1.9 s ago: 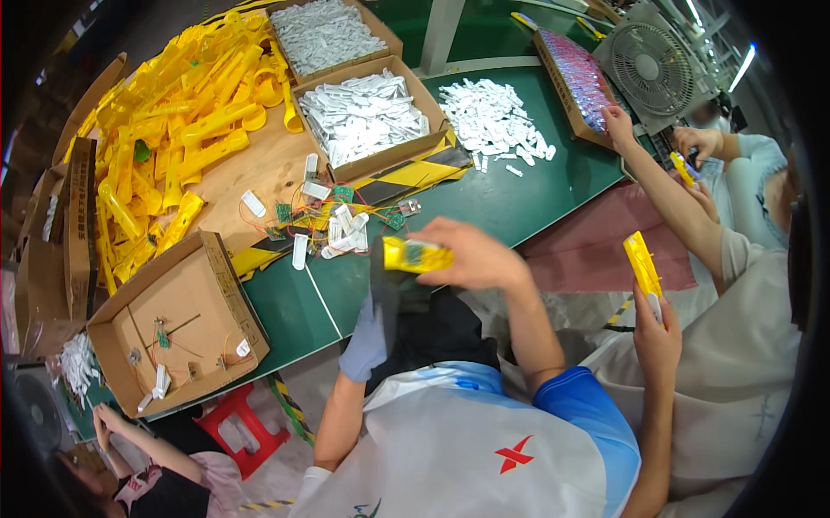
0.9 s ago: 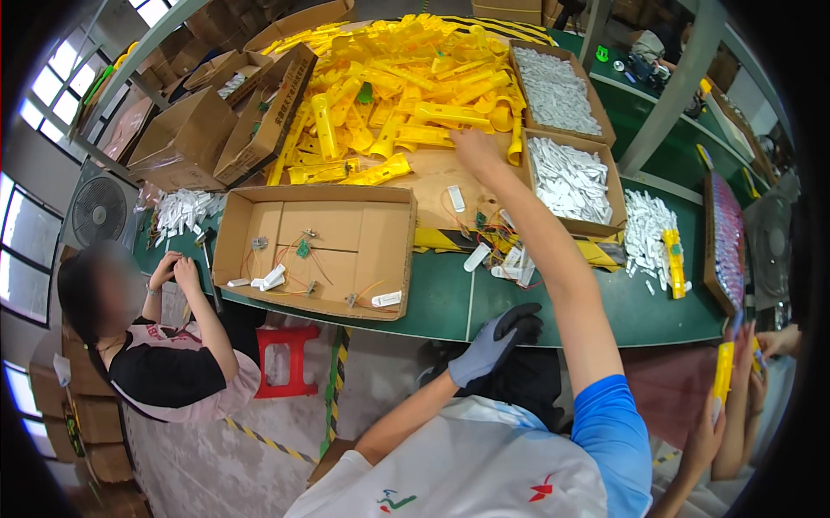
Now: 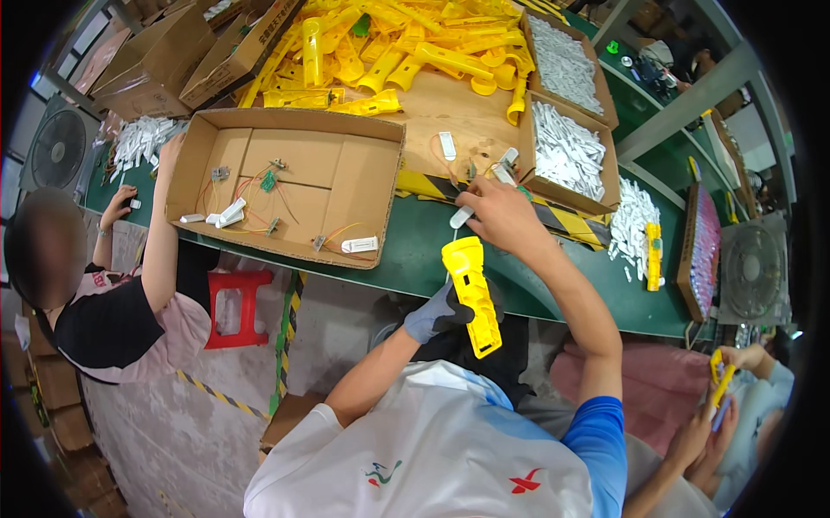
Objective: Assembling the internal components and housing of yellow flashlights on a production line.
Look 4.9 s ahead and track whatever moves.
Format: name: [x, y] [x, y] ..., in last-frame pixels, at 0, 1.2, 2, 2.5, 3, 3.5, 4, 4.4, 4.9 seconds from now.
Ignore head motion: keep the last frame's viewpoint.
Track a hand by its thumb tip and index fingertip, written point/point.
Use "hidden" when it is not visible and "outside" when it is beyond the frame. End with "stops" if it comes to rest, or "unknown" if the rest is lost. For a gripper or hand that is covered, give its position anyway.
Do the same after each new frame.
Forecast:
yellow flashlight housing: [473, 295] [435, 219] [460, 262] [449, 224] [462, 193] [436, 195] [484, 242] stops
green circuit board wired to white battery: [467, 214] [520, 226] [513, 279] [530, 304] [527, 286] [541, 273] [494, 238] [488, 244] [487, 239]
left hand: [470, 320]/[490, 285] [436, 224]/[444, 215] [489, 279]/[487, 241] [457, 239]/[448, 203] [479, 220]/[464, 157] [457, 209]/[454, 173] [484, 235]/[485, 211] [470, 231]/[483, 232] [477, 230]/[486, 230]
right hand: [475, 220]/[467, 205] [524, 230]/[518, 212] [512, 272]/[492, 240] [532, 287]/[540, 261] [508, 303]/[515, 269] [542, 278]/[540, 254] [505, 251]/[503, 229] [499, 251]/[497, 239] [497, 247]/[495, 238]

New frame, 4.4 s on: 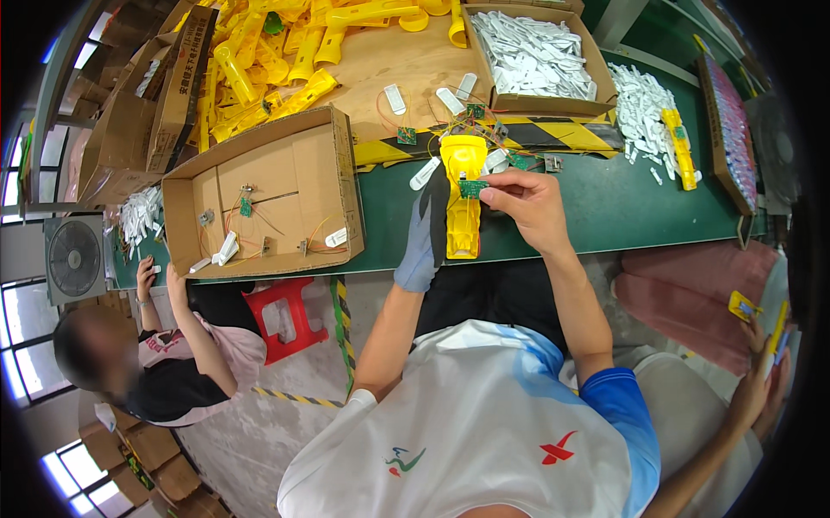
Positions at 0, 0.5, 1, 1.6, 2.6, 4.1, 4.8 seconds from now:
yellow flashlight housing: [464, 194] [466, 195] [469, 198] [465, 199] [473, 204] [466, 208] [478, 210]
small white plastic switch piece: hidden hidden hidden hidden hidden [640, 140] [506, 206]
left hand: [445, 183]/[466, 176] [448, 181]/[465, 174] [459, 188]/[463, 173] [452, 191]/[460, 181] [454, 193]/[462, 181] [469, 190]/[463, 177] [492, 200]/[484, 175]
right hand: [484, 195]/[479, 181] [481, 190]/[479, 180] [485, 184]/[486, 174] [483, 190]/[482, 187] [484, 192]/[481, 180] [632, 143]/[633, 133] [527, 203]/[523, 193]

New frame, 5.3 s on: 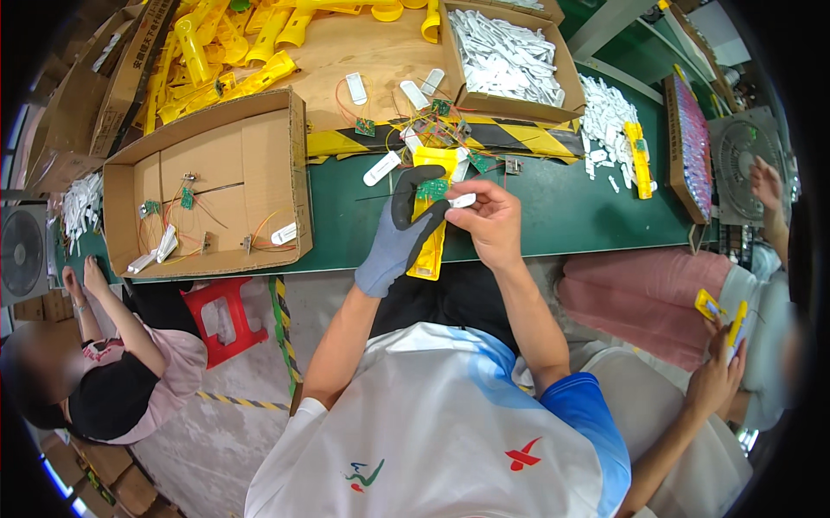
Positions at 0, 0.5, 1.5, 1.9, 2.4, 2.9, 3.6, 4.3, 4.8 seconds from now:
yellow flashlight housing: [431, 212] [434, 207] [438, 207] [441, 208] [437, 207] [522, 178] [610, 142] [612, 159] [612, 159]
green circuit board wired to white battery: [432, 190] [427, 185] [432, 187] [437, 189] [439, 190] [539, 171] [584, 153] [612, 143] [612, 143]
yellow flashlight housing: outside outside outside outside outside outside outside outside [386, 187]
left hand: [446, 208]/[437, 176] [434, 189]/[431, 168] [440, 197]/[438, 178] [439, 199]/[438, 182] [439, 198]/[436, 182] [464, 240]/[469, 198] [460, 228]/[465, 200] [452, 220]/[455, 191] [418, 196]/[408, 170]
right hand: [445, 216]/[451, 191] [457, 205]/[460, 174] [448, 210]/[451, 175] [450, 210]/[451, 181] [451, 209]/[450, 179] [530, 203]/[546, 163] [629, 136]/[640, 127] [353, 2]/outside [389, 94]/[386, 77]

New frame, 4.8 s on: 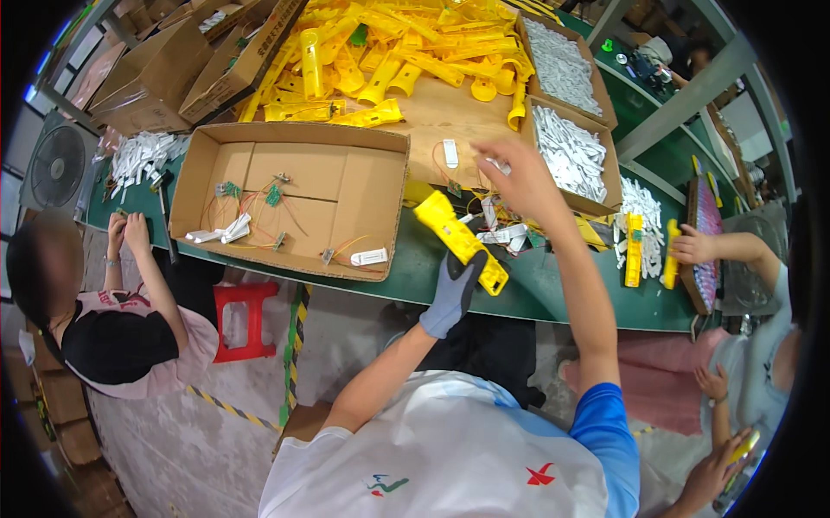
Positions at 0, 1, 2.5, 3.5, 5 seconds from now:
yellow flashlight housing: [460, 242] [453, 276] [511, 224] [472, 254] [460, 263]
green circuit board wired to white battery: [454, 188] [515, 247] [529, 268] [574, 264] [523, 226]
left hand: [483, 256]/[476, 233] [482, 290]/[488, 252] [512, 266]/[503, 196] [486, 276]/[463, 212] [494, 296]/[475, 243]
right hand: [482, 167]/[480, 152] [531, 257]/[523, 243] [569, 298]/[574, 265] [561, 274]/[568, 240] [530, 237]/[529, 211]

